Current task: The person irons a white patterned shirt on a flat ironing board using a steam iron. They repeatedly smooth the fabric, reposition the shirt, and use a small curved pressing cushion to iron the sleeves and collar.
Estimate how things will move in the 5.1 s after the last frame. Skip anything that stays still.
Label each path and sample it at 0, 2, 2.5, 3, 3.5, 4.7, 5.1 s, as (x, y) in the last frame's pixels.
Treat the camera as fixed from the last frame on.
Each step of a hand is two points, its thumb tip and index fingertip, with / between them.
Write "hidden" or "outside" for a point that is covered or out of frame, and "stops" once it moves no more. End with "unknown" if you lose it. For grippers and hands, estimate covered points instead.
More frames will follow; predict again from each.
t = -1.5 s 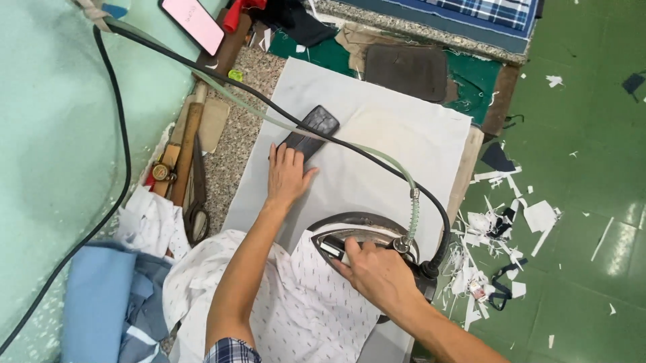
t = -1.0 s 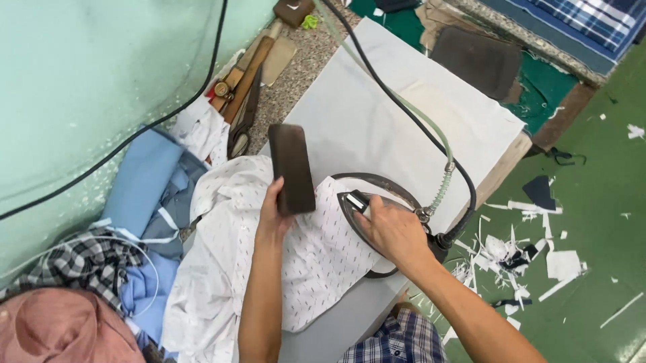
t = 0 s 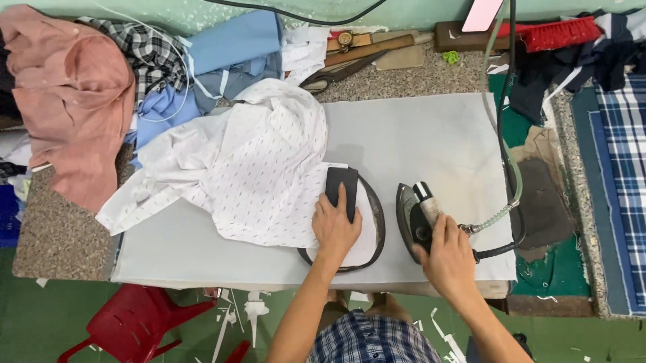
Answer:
steam iron: (422, 222) (351, 176) (357, 175) (404, 180) (442, 198) (326, 248) (373, 246)
black rectangular pressing block: (341, 199) (327, 230) (326, 225) (344, 197) (341, 174) (245, 293) (297, 241)
right hand: (416, 246)/(441, 216) (328, 153)/(345, 152) (332, 153)/(349, 150) (386, 159)/(399, 156) (432, 186)/(443, 177) (316, 263)/(327, 246) (365, 265)/(371, 247)

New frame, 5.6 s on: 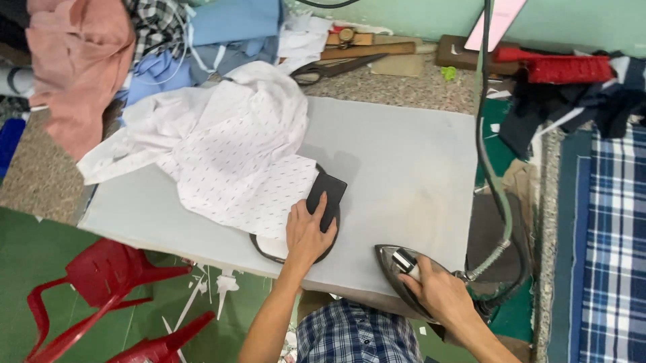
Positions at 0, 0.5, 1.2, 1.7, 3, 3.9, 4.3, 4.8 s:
steam iron: (414, 280) (395, 247) (296, 160) (370, 225) (502, 246) stops
black rectangular pressing block: (323, 202) (322, 257) (286, 235) (303, 194) (392, 164) stops
white patterned shirt: (232, 151) (232, 151) (232, 151) (232, 151) (232, 151) (227, 147) (207, 138) (225, 146)
round pressing cushion: (293, 224) (293, 224) (293, 224) (293, 224) (293, 224) (293, 224) (300, 226) (275, 239)
left hand: (333, 217)/(324, 193) (324, 272)/(326, 241) (291, 257)/(287, 227) (314, 211)/(306, 188) (345, 296)/(353, 287) (242, 240)/(245, 230) (265, 213)/(262, 210) (231, 228)/(230, 234)
right hand: (401, 277)/(417, 263) (382, 240)/(393, 223) (270, 135)/(293, 132) (358, 199)/(373, 200) (396, 253)/(407, 244) (276, 201)/(279, 221) (258, 169)/(258, 186) (316, 216)/(314, 236)

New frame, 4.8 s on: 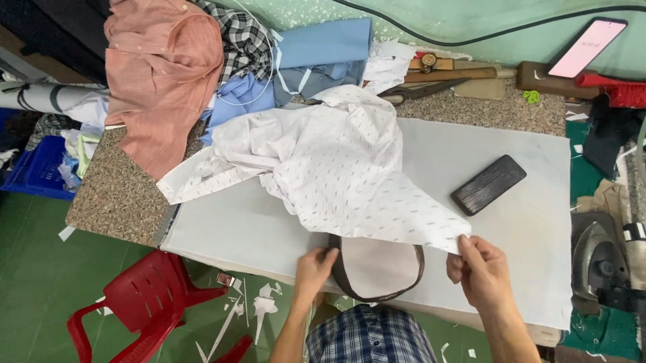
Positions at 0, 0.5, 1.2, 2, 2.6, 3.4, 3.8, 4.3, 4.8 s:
steam iron: (604, 262) (604, 262) (604, 262) (604, 262) (604, 262) (604, 262) (604, 262) (605, 267) (470, 238)
black rectangular pressing block: (489, 185) (489, 185) (489, 185) (489, 185) (489, 185) (489, 185) (495, 181) (502, 245) (364, 298)
white patterned shirt: (328, 166) (330, 170) (316, 192) (308, 180) (294, 183) (301, 184) stops
round pressing cushion: (376, 260) (381, 245) stops
left hand: (337, 249)/(328, 255) (306, 221)/(320, 217) (308, 275)/(313, 245) (399, 220)/(399, 207) (376, 211)/(376, 202) (398, 243)/(390, 213) (515, 211)/(502, 174) (518, 262)/(515, 233) (384, 306)/(369, 286)
right hand: (460, 238)/(459, 257) (442, 253)/(446, 269) (401, 297)/(403, 291) (378, 241)/(386, 219) (383, 241)/(391, 218) (395, 240)/(405, 223) (595, 281)/(645, 279) (614, 249)/(615, 250) (461, 246)/(458, 220)

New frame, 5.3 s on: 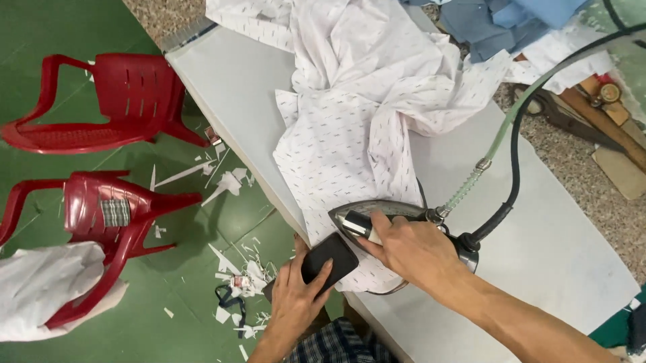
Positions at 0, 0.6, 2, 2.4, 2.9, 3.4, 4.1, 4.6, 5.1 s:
steam iron: (389, 232) (416, 234) (479, 278) (492, 300) (497, 307) (490, 313) (432, 264) (445, 296) outside
black rectangular pressing block: (318, 267) (328, 264) (364, 254) (420, 216) (419, 218) (354, 262) (355, 244) (360, 247) (448, 259)
left hand: (331, 284)/(330, 258) (336, 280)/(337, 256) (367, 270)/(377, 249) (425, 235)/(434, 220) (423, 247)/(437, 218) (358, 277)/(368, 253) (354, 264)/(367, 245) (353, 265)/(371, 246) (440, 276)/(461, 262)
right hand: (361, 243)/(383, 217) (387, 246)/(417, 229) (469, 262)/(482, 259) (478, 309)/(511, 295) (487, 345)/(510, 325) (496, 292)/(499, 282) (450, 238)/(458, 256) (458, 266)/(463, 277) outside

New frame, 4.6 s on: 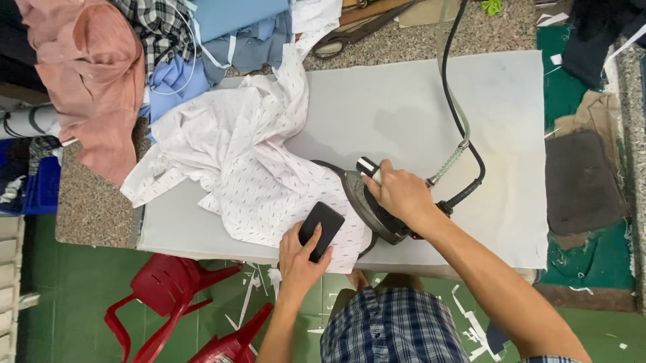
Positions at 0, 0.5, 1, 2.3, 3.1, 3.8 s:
steam iron: (382, 205) (488, 234) (486, 191) (453, 173) stops
black rectangular pressing block: (316, 232) (380, 179) (452, 113) stops
white patterned shirt: (247, 161) (247, 161) (247, 161) (242, 168) (206, 153) (252, 168)
round pressing cushion: (333, 214) (333, 214) (333, 214) (333, 214) (332, 216) (322, 251)
left hand: (330, 245)/(321, 224) (391, 193)/(390, 172) (428, 142)/(434, 115) (248, 261)/(257, 252) (292, 212)/(284, 212) (267, 245)/(267, 230)
right hand: (366, 181)/(385, 182) (465, 222)/(480, 216) (470, 181)/(485, 162) (349, 267)/(352, 277) (250, 161)/(259, 175) (394, 224)/(392, 232)

